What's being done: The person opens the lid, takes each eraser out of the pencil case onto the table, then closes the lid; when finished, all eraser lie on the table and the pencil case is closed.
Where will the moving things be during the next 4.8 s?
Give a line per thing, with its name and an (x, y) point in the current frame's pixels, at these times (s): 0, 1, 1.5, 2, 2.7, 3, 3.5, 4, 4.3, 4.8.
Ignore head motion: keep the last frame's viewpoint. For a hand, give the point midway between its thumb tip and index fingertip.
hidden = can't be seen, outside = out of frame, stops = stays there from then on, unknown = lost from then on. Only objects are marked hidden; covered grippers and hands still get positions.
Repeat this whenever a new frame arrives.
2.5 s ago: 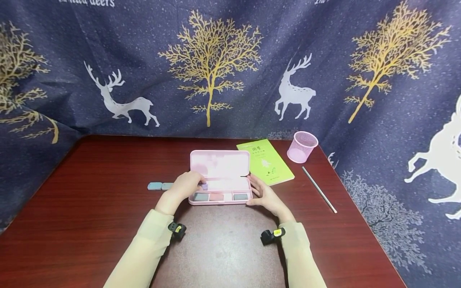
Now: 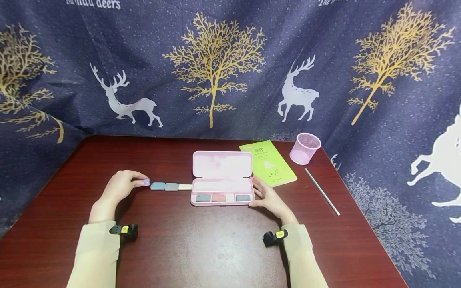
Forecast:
left hand: (145, 181) (145, 186) (145, 186) (146, 186) (150, 177) (164, 174) (201, 178) (229, 188) (239, 193) (244, 197)

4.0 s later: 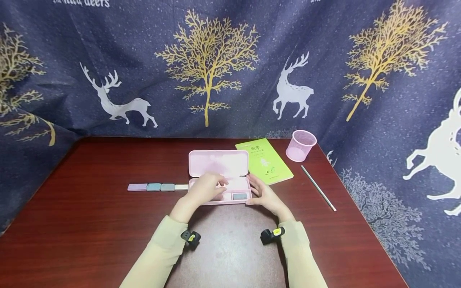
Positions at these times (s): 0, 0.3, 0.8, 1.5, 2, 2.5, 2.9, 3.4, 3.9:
grey eraser: (240, 196) (240, 196) (243, 196) (243, 196) (243, 196) (243, 197) (243, 196) (239, 192) (218, 189)
left hand: (225, 187) (235, 192) (241, 196) (241, 196) (241, 195) (241, 196) (241, 196) (238, 192) (218, 189)

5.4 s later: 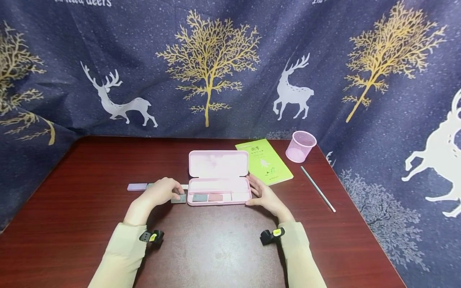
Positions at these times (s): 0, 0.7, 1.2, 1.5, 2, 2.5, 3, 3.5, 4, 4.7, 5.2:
left hand: (180, 197) (181, 195) (182, 194) (182, 191) (191, 184) (210, 187) (219, 196) stops

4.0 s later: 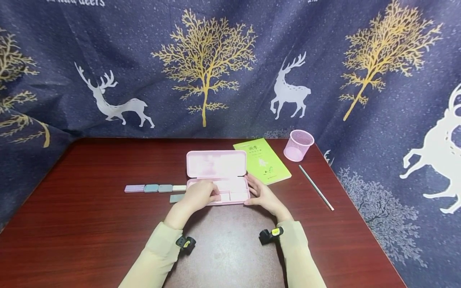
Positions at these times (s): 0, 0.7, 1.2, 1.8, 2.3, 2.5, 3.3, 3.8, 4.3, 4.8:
pink eraser: (217, 198) (217, 197) (217, 197) (216, 198) (214, 193) (210, 189) (183, 187) (171, 191) (163, 196) (162, 200)
left hand: (218, 198) (217, 197) (218, 198) (217, 198) (215, 194) (211, 190) (185, 187) (173, 191) (164, 196) (166, 200)

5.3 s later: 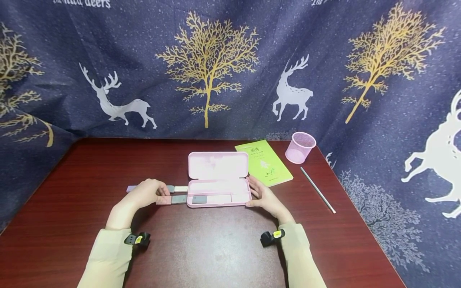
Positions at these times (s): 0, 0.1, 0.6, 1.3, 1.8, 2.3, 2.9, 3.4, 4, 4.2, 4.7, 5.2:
left hand: (165, 200) (165, 201) (165, 201) (166, 200) (168, 200) (168, 198) (167, 197) (179, 190) (195, 193) (199, 194) (199, 198) (200, 198)

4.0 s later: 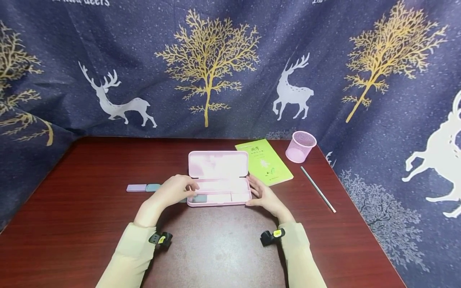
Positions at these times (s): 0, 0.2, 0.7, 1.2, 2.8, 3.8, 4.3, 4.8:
grey eraser: (200, 198) (200, 198) (202, 198) (203, 199) (203, 199) (201, 196) (187, 192) (169, 193)
left hand: (195, 192) (199, 193) (199, 197) (200, 198) (202, 199) (201, 195) (186, 190) (168, 191)

